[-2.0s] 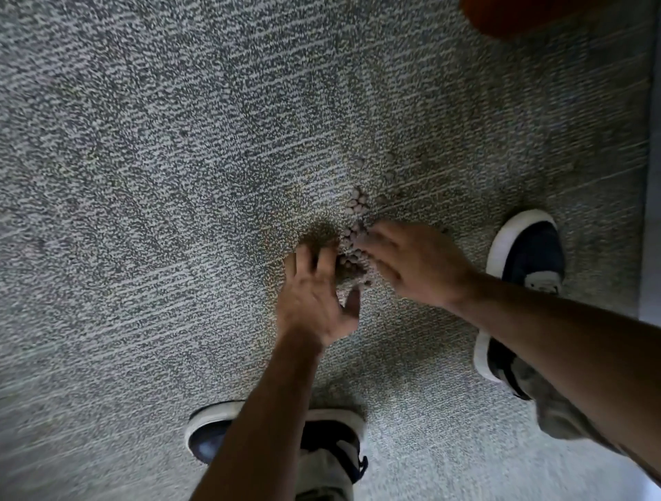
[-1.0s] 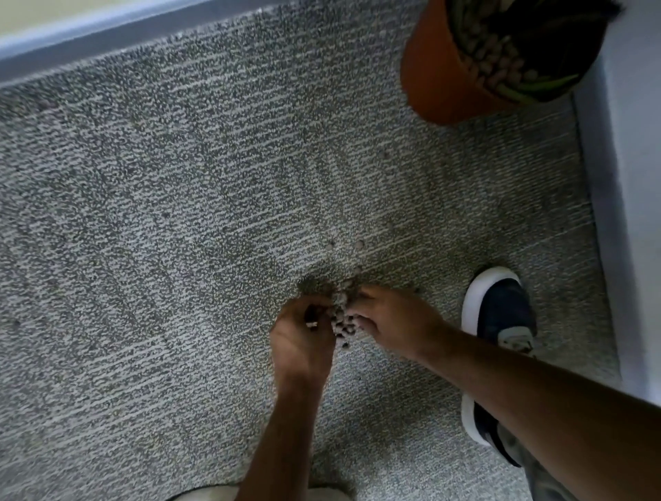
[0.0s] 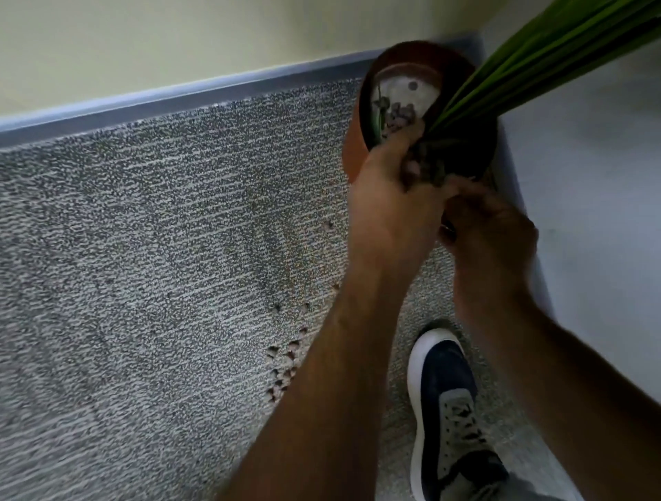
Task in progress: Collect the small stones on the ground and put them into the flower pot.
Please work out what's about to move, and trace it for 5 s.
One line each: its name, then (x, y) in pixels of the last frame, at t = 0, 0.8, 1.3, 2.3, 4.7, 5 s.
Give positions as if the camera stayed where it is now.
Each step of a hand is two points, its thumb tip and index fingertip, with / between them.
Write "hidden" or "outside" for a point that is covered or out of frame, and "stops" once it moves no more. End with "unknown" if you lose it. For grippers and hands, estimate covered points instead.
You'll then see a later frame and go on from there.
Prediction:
small brown stones: (424, 170) (295, 388) (295, 388) (306, 392) (275, 402) (275, 402)
left hand: (418, 178)/(414, 139) (283, 376)/(269, 302) (281, 362)/(271, 301) (287, 418)/(279, 382) (344, 309)/(323, 289) (328, 452)/(273, 400)
right hand: (442, 197)/(437, 185) (341, 243)/(341, 190) (343, 266)/(323, 256) (338, 411)/(336, 370) (382, 251)/(387, 246) (306, 344)/(312, 299)

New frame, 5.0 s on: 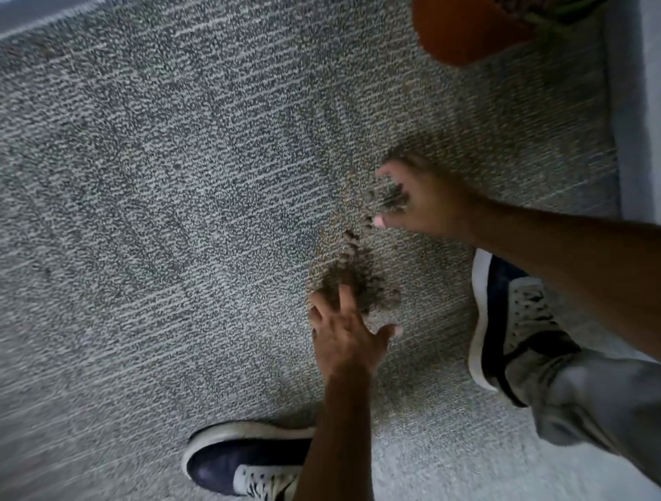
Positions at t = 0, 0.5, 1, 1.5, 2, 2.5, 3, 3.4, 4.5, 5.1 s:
small brown stones: (362, 271) (346, 262) (336, 270) (417, 179) outside (373, 291) (373, 291) (373, 291) (377, 299) (365, 293)
left hand: (398, 326)/(341, 282) (353, 306)/(351, 271) (324, 309)/(328, 295) (358, 145)/(358, 136) outside (355, 176)/(351, 160) (340, 276)/(331, 262) (332, 259)/(331, 253) (361, 321)/(373, 289) (324, 262)/(331, 234)
right hand: (376, 224)/(380, 179) (348, 273)/(341, 239) (354, 279)/(341, 272) (394, 187)/(400, 181) outside (483, 165)/(476, 157) (377, 247)/(378, 231) (362, 215)/(347, 196) (388, 314)/(375, 288) (373, 296)/(371, 288)

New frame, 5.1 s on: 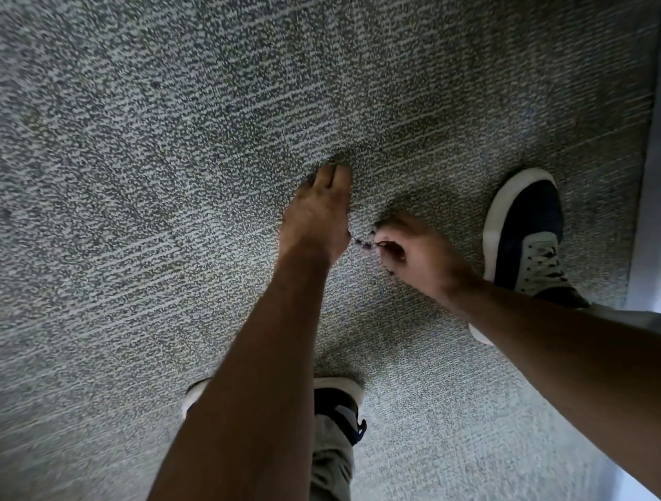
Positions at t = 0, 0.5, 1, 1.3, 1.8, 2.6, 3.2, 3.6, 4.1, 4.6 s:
small brown stones: (374, 245) (372, 232) (376, 225) (390, 224) (409, 218) (424, 186) outside (388, 247) (388, 247) (390, 225)
left hand: (331, 209)/(341, 178) (340, 227)/(352, 189) (352, 234)/(369, 201) (348, 228)/(367, 201) (350, 224)/(361, 202) (380, 169)/(380, 159) outside (386, 193)/(362, 171) (364, 274)/(366, 243) (375, 239)/(373, 202)
right hand: (382, 248)/(380, 240) (381, 228)/(380, 215) (380, 255)/(365, 230) (389, 226)/(392, 213) (393, 222)/(398, 208) (413, 178)/(420, 173) outside (447, 166)/(442, 160) (374, 272)/(383, 247) (392, 230)/(393, 216)

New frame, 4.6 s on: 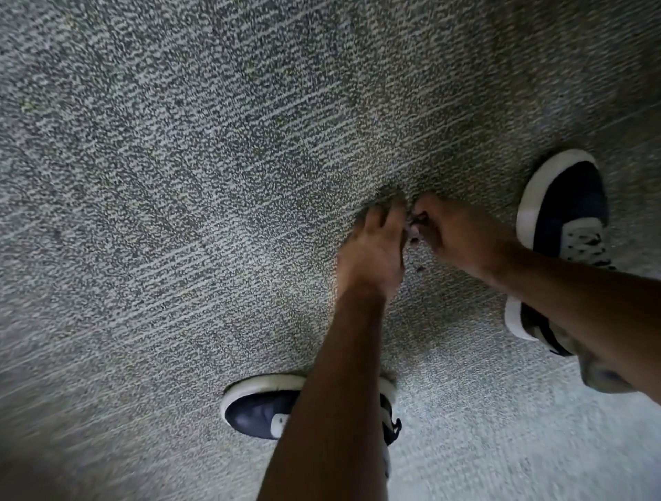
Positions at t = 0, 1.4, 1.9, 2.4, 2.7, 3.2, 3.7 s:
small brown stones: (415, 222) (423, 264) (436, 237) (452, 204) (448, 197) (441, 182) outside
left hand: (400, 237)/(396, 200) (389, 243)/(399, 219) (391, 292)/(397, 280) (398, 211)/(406, 207) (405, 218)/(411, 217) (436, 173)/(441, 165) outside
right hand: (418, 227)/(418, 213) (449, 297)/(424, 283) (432, 286)/(411, 266) (446, 210)/(445, 202) (434, 220)/(433, 213) (447, 185)/(440, 180) outside

